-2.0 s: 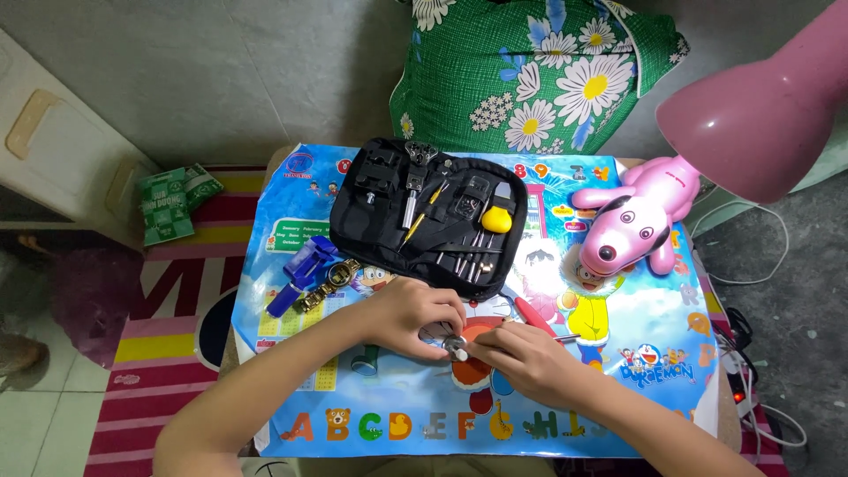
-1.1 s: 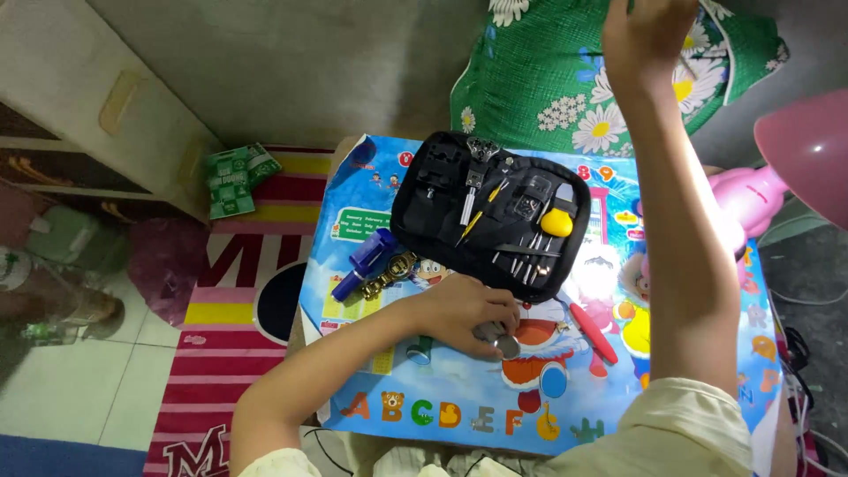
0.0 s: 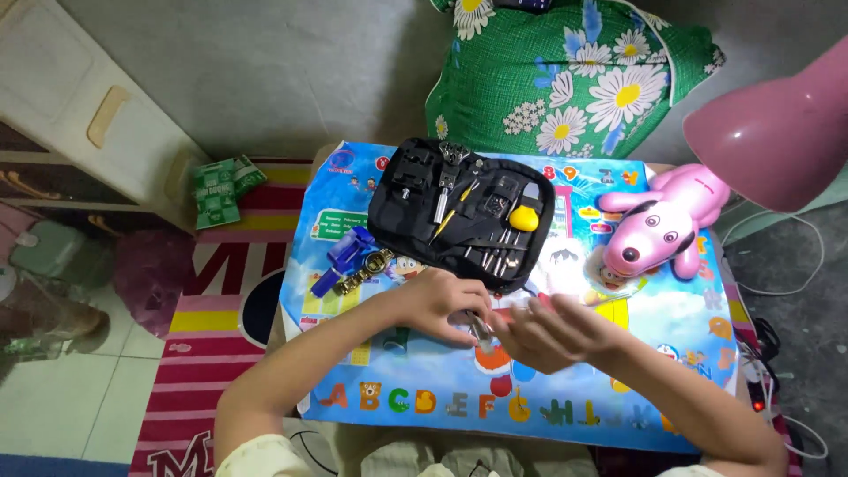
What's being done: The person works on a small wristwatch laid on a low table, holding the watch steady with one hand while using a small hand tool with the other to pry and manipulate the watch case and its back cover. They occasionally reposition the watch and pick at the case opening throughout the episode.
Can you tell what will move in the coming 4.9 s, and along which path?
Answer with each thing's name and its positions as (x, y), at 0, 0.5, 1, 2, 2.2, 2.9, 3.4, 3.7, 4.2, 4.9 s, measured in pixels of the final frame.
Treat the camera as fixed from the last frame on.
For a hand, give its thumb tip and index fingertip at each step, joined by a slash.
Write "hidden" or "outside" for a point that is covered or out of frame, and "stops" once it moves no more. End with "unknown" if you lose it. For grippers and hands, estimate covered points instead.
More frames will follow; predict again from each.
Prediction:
right hand: (509, 311)/(494, 312) (509, 328)/(490, 320) (514, 338)/(493, 323) (513, 337)/(496, 329) (528, 327)/(512, 313) (510, 334)/(499, 323) (512, 340)/(498, 335) stops

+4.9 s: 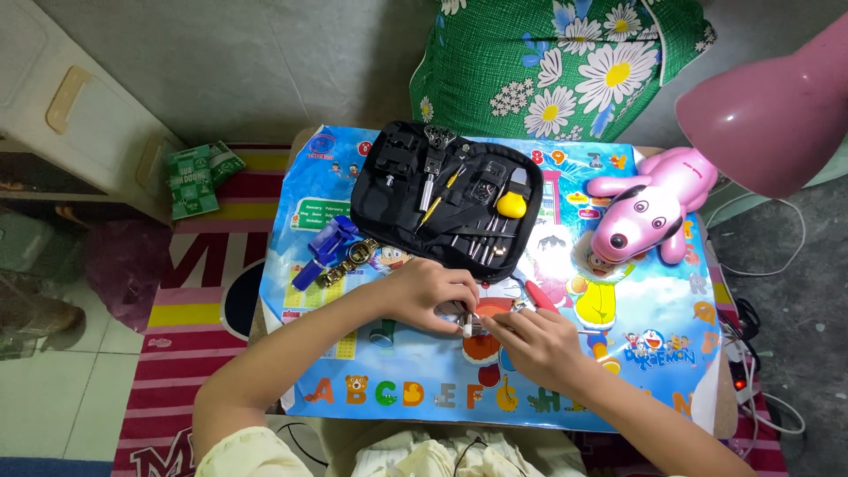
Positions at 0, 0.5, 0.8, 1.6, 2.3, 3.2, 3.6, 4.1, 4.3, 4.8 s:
thin metal hand tool: (498, 327) (499, 327) hidden hidden hidden hidden hidden hidden (516, 327) (529, 329)

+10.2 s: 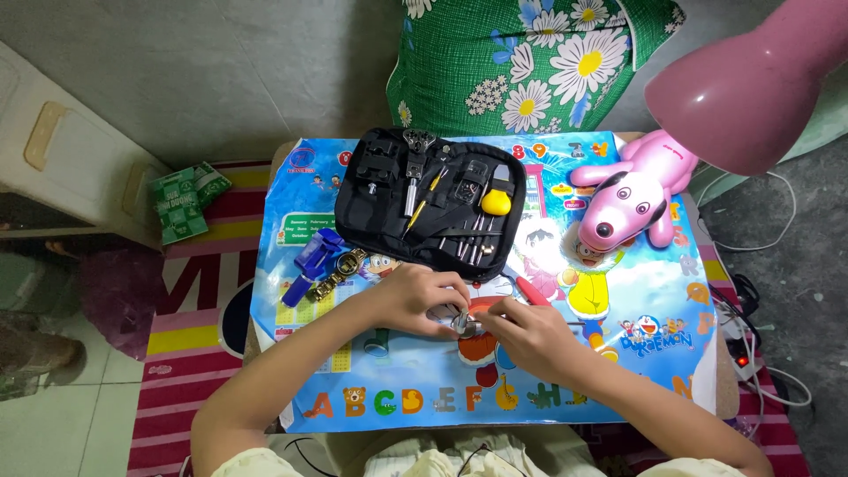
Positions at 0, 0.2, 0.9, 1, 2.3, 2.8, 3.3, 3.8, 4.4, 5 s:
thin metal hand tool: (522, 323) (522, 322) (496, 316) (496, 315) (495, 317) (496, 316) (497, 318) (498, 323) (498, 316) (498, 315)

